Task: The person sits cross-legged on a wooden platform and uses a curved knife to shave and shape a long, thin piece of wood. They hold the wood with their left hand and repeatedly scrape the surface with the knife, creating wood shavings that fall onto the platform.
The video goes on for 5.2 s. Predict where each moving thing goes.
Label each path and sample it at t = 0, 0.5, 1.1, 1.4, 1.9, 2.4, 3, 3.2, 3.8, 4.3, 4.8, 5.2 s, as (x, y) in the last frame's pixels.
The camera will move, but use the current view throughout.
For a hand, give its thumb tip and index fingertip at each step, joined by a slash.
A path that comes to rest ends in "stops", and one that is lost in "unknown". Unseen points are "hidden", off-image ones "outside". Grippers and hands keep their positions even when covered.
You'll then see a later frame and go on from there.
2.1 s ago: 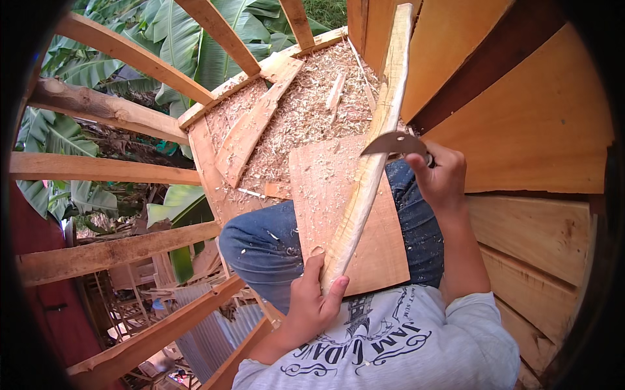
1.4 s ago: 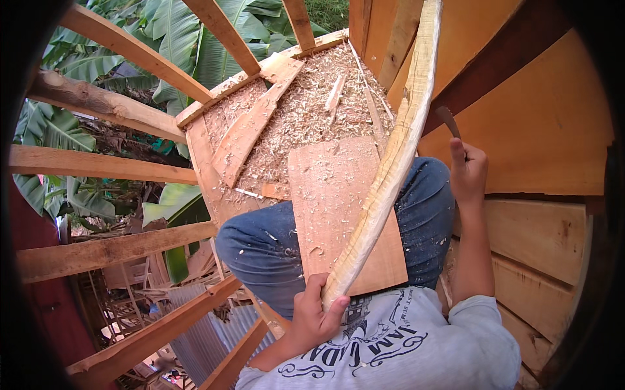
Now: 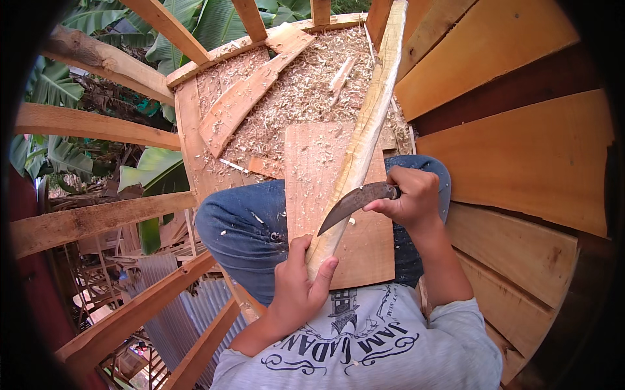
long thin pale piece of wood: (363, 141) (361, 143) (375, 145) (303, 116) (271, 125) (228, 230) (321, 137) (313, 114) (347, 112) stops
curved knife: (359, 198) (368, 186) (424, 121) (357, 96) (330, 124) (331, 134) (339, 125) (388, 121) (341, 184) (342, 188) (350, 171) (334, 202)
left hand: (335, 260)/(316, 239) (339, 260)/(321, 238) (343, 267)/(328, 247) (308, 248)/(304, 239) (289, 260)/(290, 252) (272, 338)/(280, 313) (318, 257)/(316, 248) (323, 249)/(315, 239) (324, 255)/(304, 241) (321, 254)/(303, 239) (325, 254)/(306, 239) (324, 259)/(302, 238)
right hand: (357, 210)/(399, 194) (368, 196)/(402, 194) (413, 136)/(416, 164) (360, 113)/(369, 123) (338, 138)/(349, 141) (348, 162)/(359, 160) (344, 141)/(350, 147) (373, 130)/(368, 144) (352, 181)/(395, 177) (348, 199)/(390, 191) (354, 187)/(394, 183) (345, 203)/(386, 192)

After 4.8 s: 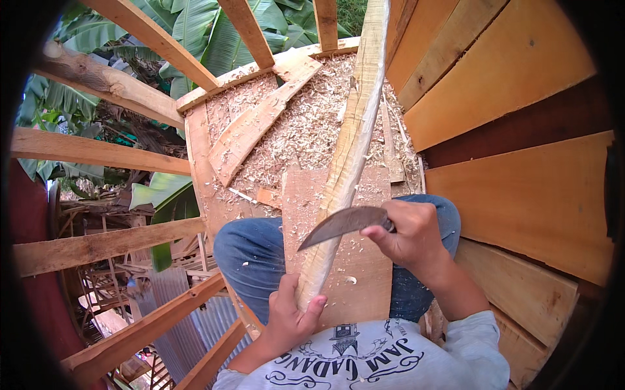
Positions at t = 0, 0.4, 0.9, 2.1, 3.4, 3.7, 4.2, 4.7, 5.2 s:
long thin pale piece of wood: (353, 148) (348, 150) (342, 148) (350, 154) (336, 147) (336, 148) (345, 147) (297, 161) (326, 157)
curved knife: (350, 219) (332, 251) (323, 270) (359, 177) (335, 226) (355, 166) (351, 187) (353, 175) (337, 178)
left hand: (324, 295)/(307, 280) (322, 300)/(302, 279) (322, 298)/(305, 282) (326, 296)/(308, 276) (315, 292)/(301, 280) (315, 293)/(301, 279) (312, 287)/(296, 273) (287, 283)/(272, 272) (291, 283)/(278, 272)
right hand: (352, 237)/(395, 230) (342, 254)/(386, 238) (339, 265)/(377, 248) (359, 212)/(393, 209) (353, 215)/(376, 203) (361, 198)/(384, 195) (358, 210)/(381, 210) (363, 220)/(368, 214) (342, 216)/(361, 213)

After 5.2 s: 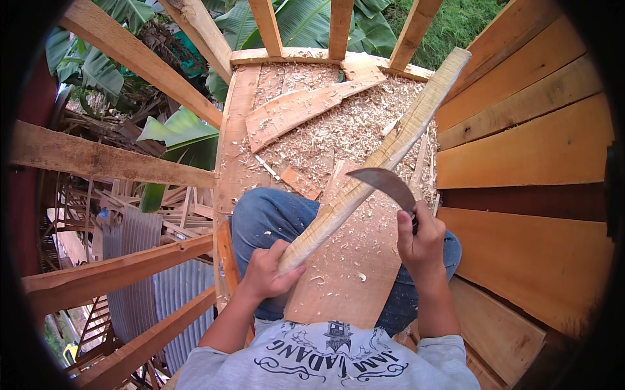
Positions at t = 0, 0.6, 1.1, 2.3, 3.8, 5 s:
long thin pale piece of wood: (379, 164) (376, 157) (375, 162) (374, 158) (359, 148) (354, 145)
curved knife: (391, 185) (342, 225) (363, 195) (340, 215) (314, 230) (366, 158)
right hand: (384, 219)/(399, 223) (360, 233)/(385, 239) (363, 223)/(388, 230) (357, 223)/(383, 228) (345, 220)/(373, 223) (365, 192)/(390, 198)

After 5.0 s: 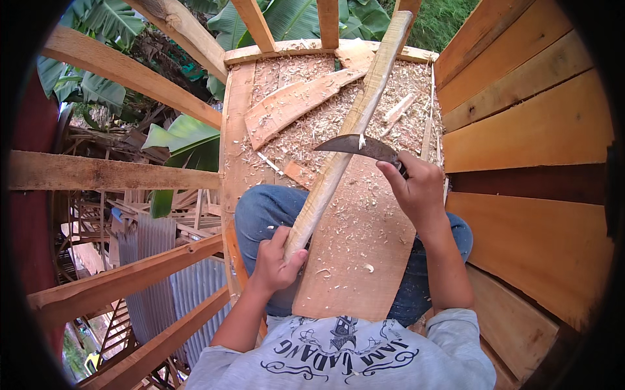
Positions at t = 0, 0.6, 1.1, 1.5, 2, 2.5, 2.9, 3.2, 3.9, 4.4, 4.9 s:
long thin pale piece of wood: (352, 135) (363, 137) (374, 144) (366, 142) (375, 153) (366, 143) (371, 145) (390, 144) (353, 135) (367, 145) (376, 184)
curved knife: (363, 146) (358, 153) (399, 173) (370, 168) (385, 160) (359, 191) (388, 165) (389, 191) (459, 149) (435, 144) (479, 154)
left hand: (307, 254)/(296, 240) (307, 257)/(297, 243) (310, 258)/(298, 243) (312, 255)/(299, 239) (315, 255)/(301, 241) (314, 253)/(300, 240) (315, 253)/(301, 241) (317, 256)/(303, 243) (308, 251)/(293, 245) (296, 254)/(286, 246) (280, 254)/(274, 252)
right hand: (365, 182)/(392, 187) (360, 186)/(385, 187) (399, 192)/(410, 205) (383, 184)/(411, 196) (389, 182)/(411, 195) (365, 206)/(400, 214) (405, 174)/(428, 191) (390, 205)/(420, 214) (452, 162)/(457, 179) (432, 173)/(446, 169) (467, 184)/(463, 173)

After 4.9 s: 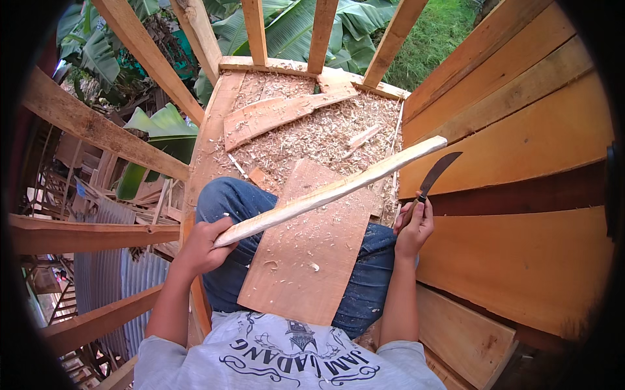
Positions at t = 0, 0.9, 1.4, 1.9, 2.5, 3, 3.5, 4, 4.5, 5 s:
long thin pale piece of wood: (332, 191) (342, 204) (341, 208) (333, 209) (331, 207) (330, 202) (333, 205) (331, 206) (336, 201) (336, 202)
curved knife: (432, 177) (424, 212) (325, 229) (303, 230) (331, 223) (380, 204) (354, 214) (340, 218) (358, 207) (327, 219)
right hand: (417, 203)/(415, 194) (370, 255)/(382, 236) (341, 267)/(352, 248) (325, 272)/(327, 254) (335, 270)/(340, 252) (340, 263)/(351, 242) (346, 265)/(355, 244) (341, 265)/(350, 245) (335, 263)/(341, 242) (332, 270)/(340, 248)

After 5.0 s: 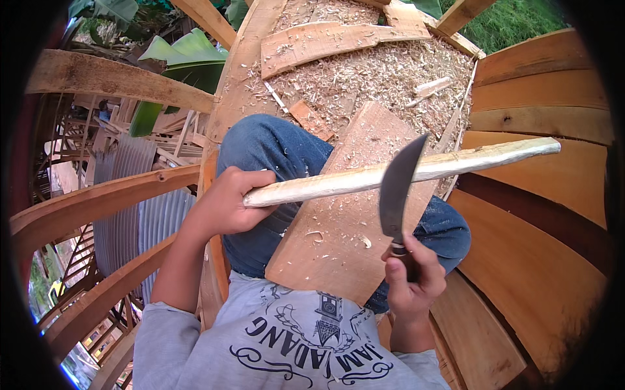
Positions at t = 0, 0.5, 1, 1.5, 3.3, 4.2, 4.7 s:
long thin pale piece of wood: (406, 171) (396, 167) (405, 162) (408, 167) (394, 165) (404, 170) (395, 163)
curved knife: (394, 193) (397, 191) (438, 191) (468, 187) (324, 206) (417, 180) (318, 204)
right hand: (389, 259)/(405, 236) (396, 253)/(411, 231) (402, 252)/(421, 226) (406, 249)/(425, 228) (347, 256)/(350, 237) (405, 251)/(429, 225) (354, 252)/(357, 230)

